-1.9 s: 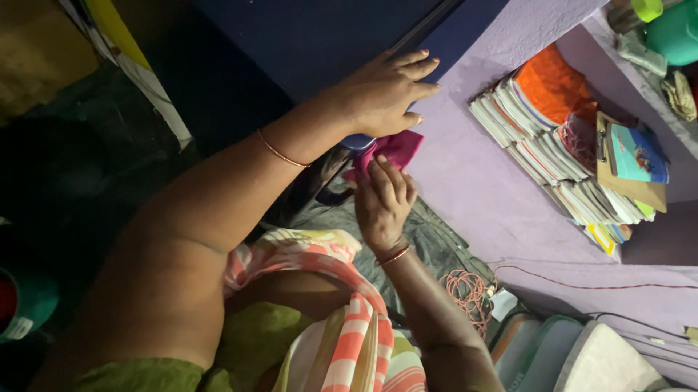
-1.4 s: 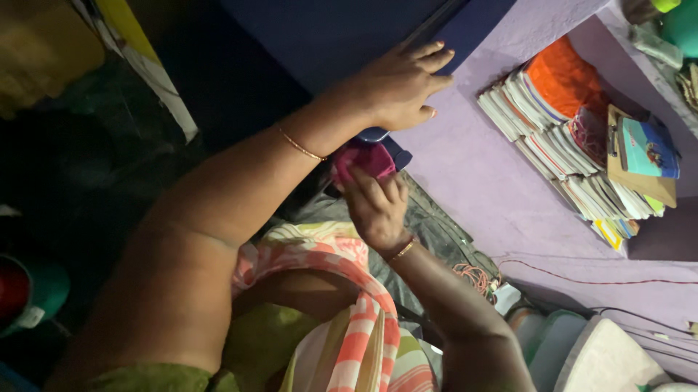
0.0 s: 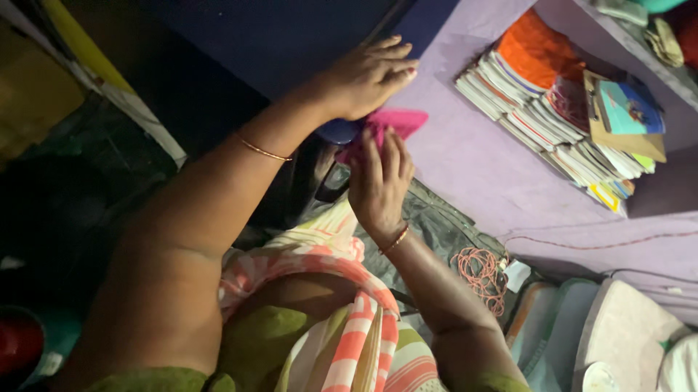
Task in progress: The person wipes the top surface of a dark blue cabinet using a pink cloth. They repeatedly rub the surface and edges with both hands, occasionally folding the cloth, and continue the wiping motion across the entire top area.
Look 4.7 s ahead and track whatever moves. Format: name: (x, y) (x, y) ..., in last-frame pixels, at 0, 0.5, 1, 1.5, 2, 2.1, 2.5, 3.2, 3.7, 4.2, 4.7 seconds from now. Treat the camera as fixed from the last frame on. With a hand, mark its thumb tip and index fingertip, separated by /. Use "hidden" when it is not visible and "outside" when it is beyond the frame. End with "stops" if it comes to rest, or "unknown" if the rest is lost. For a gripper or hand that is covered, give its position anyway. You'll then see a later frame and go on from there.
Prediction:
pink cloth: (387, 127) (386, 101) (377, 102) (369, 103) (430, 26) (450, 1) (431, 28) (464, 17) (405, 43) (438, 5) (440, 6)
left hand: (412, 77)/(415, 63) (442, 81)/(418, 61) (465, 64)/(452, 19) (462, 48)/(445, 8) (454, 45)/(441, 6) (453, 46)/(443, 4) (451, 42)/(441, 4) (441, 10)/outside (419, 38)/outside (424, 41)/outside (425, 40)/outside
right hand: (357, 162)/(370, 132) (407, 75)/(390, 77) (407, 66)/(394, 54) (398, 82)/(395, 69) (384, 67)/(405, 50) (419, 23)/(447, 7) (415, 32)/(436, 19) (442, 37)/(465, 12) (410, 37)/(415, 26) (444, 13)/outside (444, 14)/outside

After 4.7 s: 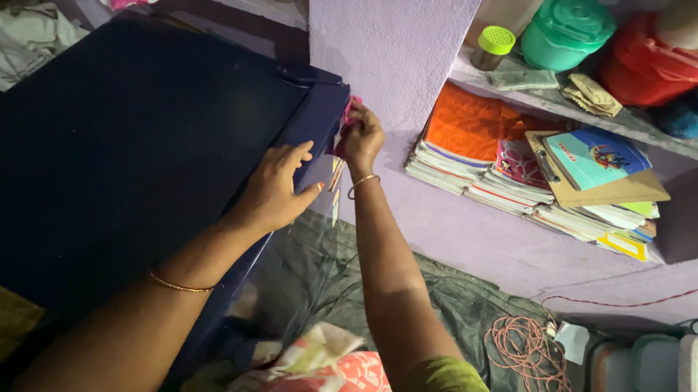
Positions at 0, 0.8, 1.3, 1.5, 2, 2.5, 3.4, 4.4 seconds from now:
pink cloth: (349, 122) (318, 188) (313, 195) (295, 229) (294, 257) (282, 265) (324, 293) (316, 283)
left hand: (317, 185)/(309, 144) (295, 146)/(303, 140) (299, 144)/(301, 163) (305, 141)/(306, 159) (295, 201)/(312, 180) (300, 187)/(318, 168) (320, 174)/(328, 161) (317, 177)/(326, 169)
right hand: (356, 126)/(349, 114) (329, 194)/(319, 188) (327, 195)/(316, 187) (309, 236)/(297, 226) (310, 261)/(291, 251) (299, 274)/(277, 273) (273, 318)/(256, 310) (290, 312)/(272, 301)

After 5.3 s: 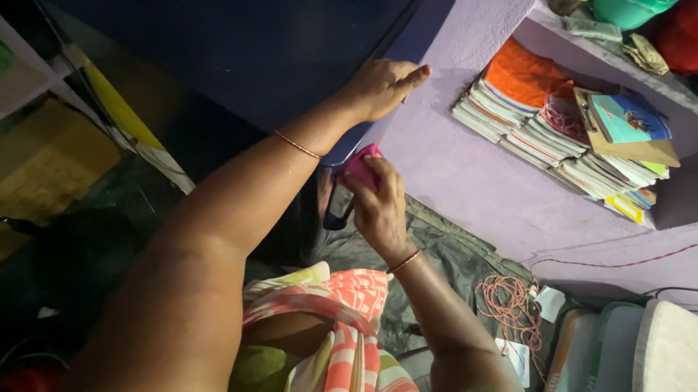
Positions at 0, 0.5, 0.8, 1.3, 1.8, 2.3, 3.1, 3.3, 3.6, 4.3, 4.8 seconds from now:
pink cloth: (361, 167) (358, 174) (351, 164) (357, 155) (379, 170) (408, 173) (341, 208) (352, 220) (327, 217) (319, 193) (298, 199)
left hand: (428, 71)/(409, 89) (428, 75)/(403, 91) (428, 74)/(405, 91) (428, 74)/(409, 89) (429, 74)/(408, 89) (395, 116)/(392, 86) (320, 182)/(308, 147) (345, 277)/(323, 215) (344, 291)/(313, 210) (305, 229)/(320, 200) (293, 216)/(300, 200)
right hand: (359, 191)/(350, 177) (363, 171)/(354, 164) (356, 182)/(343, 177) (364, 175)/(352, 169) (350, 192)/(344, 186) (443, 142)/(433, 138) (363, 204)/(352, 197) (372, 197)/(359, 190) (371, 217)/(338, 199) (335, 224)/(336, 193) (326, 219)/(327, 189)

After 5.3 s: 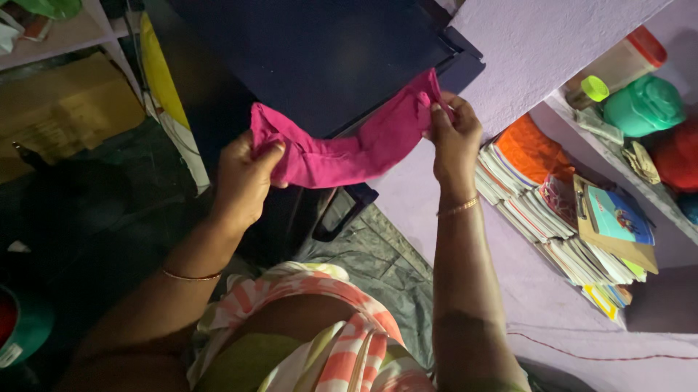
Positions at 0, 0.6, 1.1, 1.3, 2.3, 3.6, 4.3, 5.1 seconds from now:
pink cloth: (344, 158) (359, 137) (377, 134) (388, 133) (429, 87) (439, 81) (414, 129) (383, 158)
left hand: (283, 145)/(285, 138) (363, 199)/(367, 156) (367, 197)/(378, 150) (381, 191)/(393, 150) (426, 125)/(441, 97) (440, 113)/(459, 88) (409, 168)/(428, 146) (366, 191)/(396, 178)
right hand: (437, 106)/(435, 98) (370, 114)/(395, 93) (384, 100)/(411, 92) (403, 96)/(440, 86) (438, 58)/(461, 47) (450, 65)/(453, 56) (427, 106)/(432, 100) (399, 137)/(415, 114)

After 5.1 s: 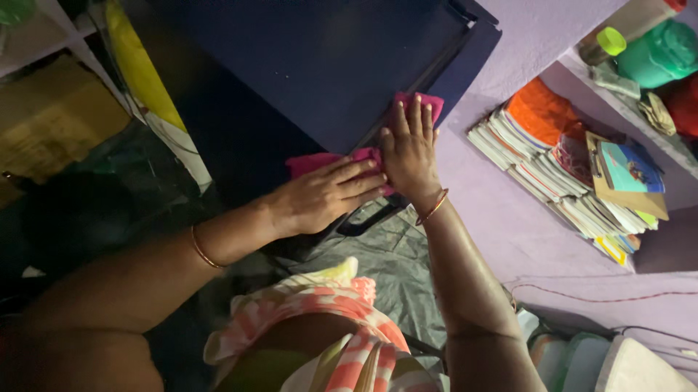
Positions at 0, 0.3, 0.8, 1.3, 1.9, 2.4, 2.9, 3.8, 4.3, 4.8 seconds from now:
pink cloth: (369, 161) (351, 145) (343, 84) (362, 63) (373, 53) (374, 86) (359, 118) (453, 152) (482, 167) (409, 216)
left hand: (354, 205)/(385, 187) (327, 180)/(358, 156) (329, 106)/(338, 80) (355, 97)/(367, 67) (371, 80)/(385, 63) (362, 114)/(379, 98) (339, 154)/(357, 134) (457, 164)/(465, 140) (466, 142)/(458, 121) (445, 163)/(445, 135)
right hand: (385, 132)/(400, 102) (340, 111)/(363, 76) (334, 38)/(368, 15) (361, 32)/(397, 16) (383, 18)/(408, 12) (382, 54)/(397, 61) (374, 101)/(380, 99) (507, 135)/(490, 132) (531, 168)/(519, 152) (446, 177)/(407, 169)

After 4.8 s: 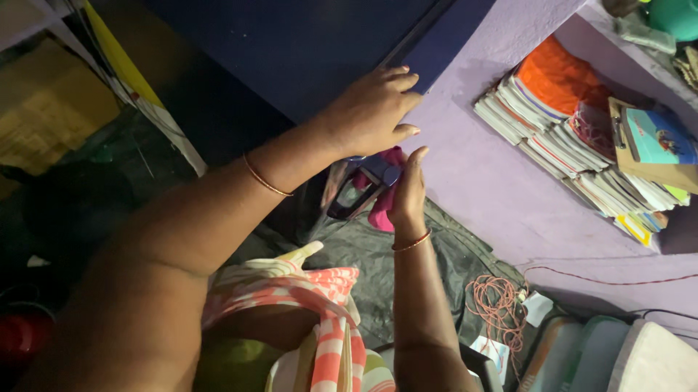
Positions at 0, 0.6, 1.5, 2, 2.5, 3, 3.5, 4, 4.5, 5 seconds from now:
pink cloth: (387, 196) (347, 204) (394, 153) (371, 187) (378, 182) (378, 215) (361, 228) (339, 199) (334, 186) (333, 196)
left hand: (416, 133)/(415, 100) (412, 127)/(405, 97) (408, 122)/(404, 95) (407, 121)/(404, 94) (405, 118)/(400, 91) (408, 120)/(403, 91) (405, 125)/(402, 97) (406, 122)/(401, 94) stops
right hand: (426, 150)/(385, 143) (380, 185)/(363, 177) (397, 173)/(401, 153) (347, 200)/(346, 179) (368, 207)/(360, 179) (342, 214)/(343, 201) (325, 220)/(331, 210) (370, 201)/(376, 202) (313, 190)/(343, 179) (317, 204)/(337, 189)

